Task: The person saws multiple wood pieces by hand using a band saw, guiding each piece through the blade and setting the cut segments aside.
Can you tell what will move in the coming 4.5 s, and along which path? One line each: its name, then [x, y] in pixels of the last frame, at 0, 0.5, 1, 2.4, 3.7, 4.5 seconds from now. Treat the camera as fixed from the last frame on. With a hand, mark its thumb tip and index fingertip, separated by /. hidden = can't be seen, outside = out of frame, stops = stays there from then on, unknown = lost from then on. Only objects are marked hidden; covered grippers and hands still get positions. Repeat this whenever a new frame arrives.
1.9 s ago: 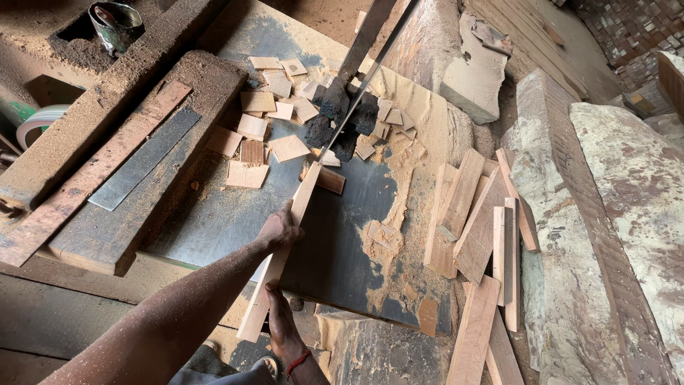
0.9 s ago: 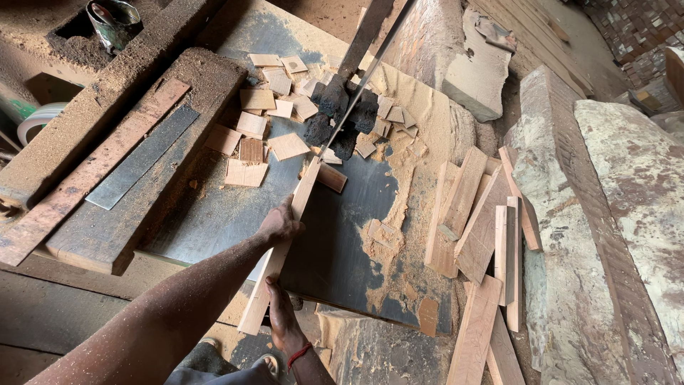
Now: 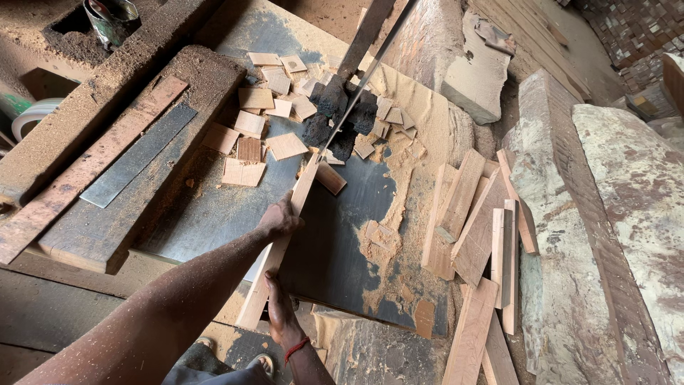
long light wooden board: [278, 243] [279, 241] [279, 245] [280, 242] [282, 236] [273, 258]
left hand: [301, 223]/[287, 190] [300, 221]/[288, 190] [303, 224]/[285, 192] [302, 222]/[287, 188] [305, 213]/[288, 182] [288, 236]/[293, 234]
right hand: [272, 279]/[269, 273] [273, 277]/[269, 270] [273, 280]/[271, 277] [276, 279]/[275, 275] [275, 272]/[273, 271] [266, 297]/[267, 294]

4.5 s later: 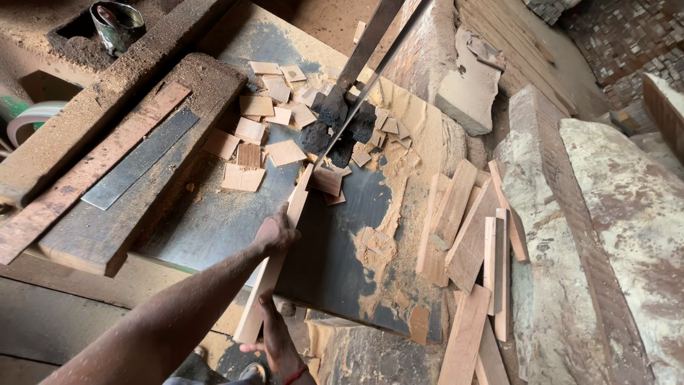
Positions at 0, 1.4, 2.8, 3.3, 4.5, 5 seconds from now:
long light wooden board: [273, 259] [289, 260] [293, 245] [291, 245] [287, 271] [291, 277]
left hand: [287, 238]/[292, 236] [309, 237]/[303, 217] [305, 225]/[309, 223] [303, 220]/[306, 219] [297, 294]/[330, 278] [284, 290]/[306, 264]
right hand: [267, 297]/[266, 294] [286, 302]/[279, 306] [291, 282]/[286, 284] [292, 280]/[289, 281] [366, 319]/[366, 318] [353, 345]/[362, 341]

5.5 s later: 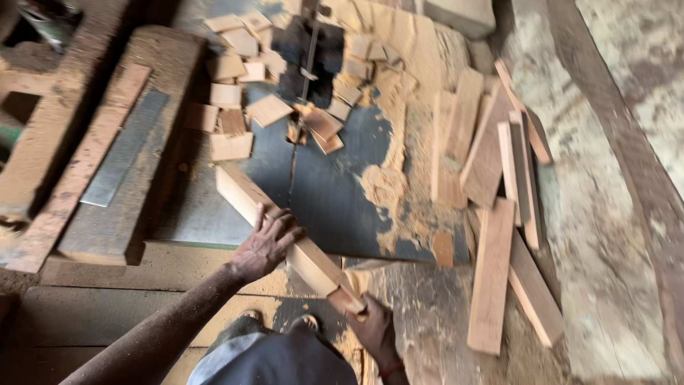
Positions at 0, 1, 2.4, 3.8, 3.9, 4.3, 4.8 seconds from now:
long light wooden board: [289, 241] [276, 235] [286, 219] [286, 214] stops
left hand: [283, 255]/[305, 228] [290, 212]/[273, 182] [298, 193]/[283, 166] [301, 189]/[284, 162] stops
right hand: [346, 311]/[358, 298] [258, 332]/[255, 288] [275, 264]/[276, 263] [276, 259]/[274, 259] stops

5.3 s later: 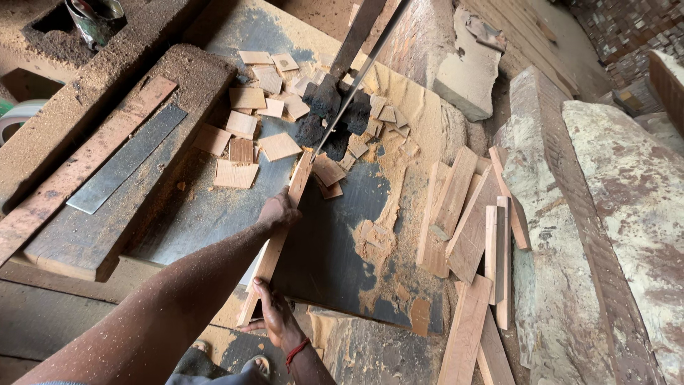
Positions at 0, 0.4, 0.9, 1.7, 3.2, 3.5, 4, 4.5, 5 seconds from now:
long light wooden board: [275, 237] [276, 240] [276, 238] [276, 235] [272, 252] [267, 273] [258, 288] [263, 288] [266, 267]
left hand: [298, 215]/[283, 188] [297, 216]/[282, 185] [299, 214]/[284, 184] [298, 209]/[285, 181] [295, 221]/[282, 204] [256, 261]/[254, 260] [251, 305]/[239, 304] [297, 265]/[273, 227] [283, 247]/[272, 209]
right hand: [263, 278]/[260, 277] [263, 280]/[262, 280] [265, 279]/[261, 278] [267, 272]/[262, 270] [261, 301]/[258, 297] [254, 327]/[246, 334] [270, 343]/[270, 326] [255, 332]/[234, 344] [257, 316]/[248, 310]

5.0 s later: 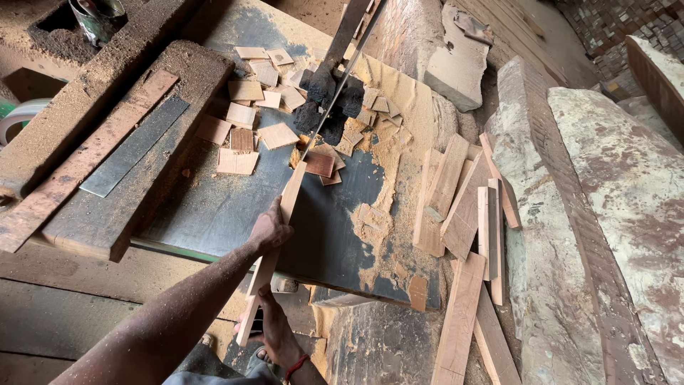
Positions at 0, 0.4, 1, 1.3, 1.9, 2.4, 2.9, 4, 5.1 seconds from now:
long light wooden board: [271, 248] [273, 241] [273, 238] [273, 239] [273, 236] [274, 235] [274, 232] [274, 228] [275, 226]
left hand: [286, 230]/[274, 195] [288, 221]/[275, 187] [289, 219]/[276, 185] [289, 219]/[276, 185] [291, 217]/[278, 183] [291, 216]/[278, 181] [292, 213]/[279, 179] [291, 208]/[279, 175] [292, 205]/[279, 174]
right hand: [266, 290]/[256, 291] [268, 281]/[262, 282] [270, 277]/[263, 278] [271, 276]/[264, 274] [270, 275]/[263, 276] [271, 272]/[264, 274] [272, 271]/[265, 269] [272, 264]/[267, 263] [274, 258]/[264, 260]

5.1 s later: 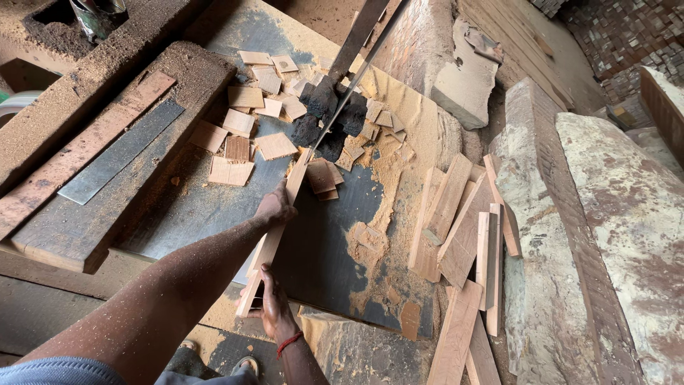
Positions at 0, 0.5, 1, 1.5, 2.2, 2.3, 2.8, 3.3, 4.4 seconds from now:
long light wooden board: [273, 233] [273, 242] [280, 292] [285, 282] [289, 274] [298, 260] [319, 209] [288, 256] [283, 240]
left hand: [292, 212]/[280, 178] [291, 219]/[277, 188] [269, 292]/[261, 296] [295, 301]/[287, 301] [311, 284]/[285, 254] [315, 274]/[293, 252] [294, 263]/[274, 239] [317, 245]/[288, 210] [299, 224]/[284, 191]
right hand: [268, 268]/[258, 267] [270, 281]/[256, 285] [281, 353]/[289, 341] [280, 372]/[308, 341] [271, 340]/[290, 319] [281, 320]/[296, 307] [313, 248]/[325, 239] [269, 319]/[300, 282] [263, 295]/[295, 262]

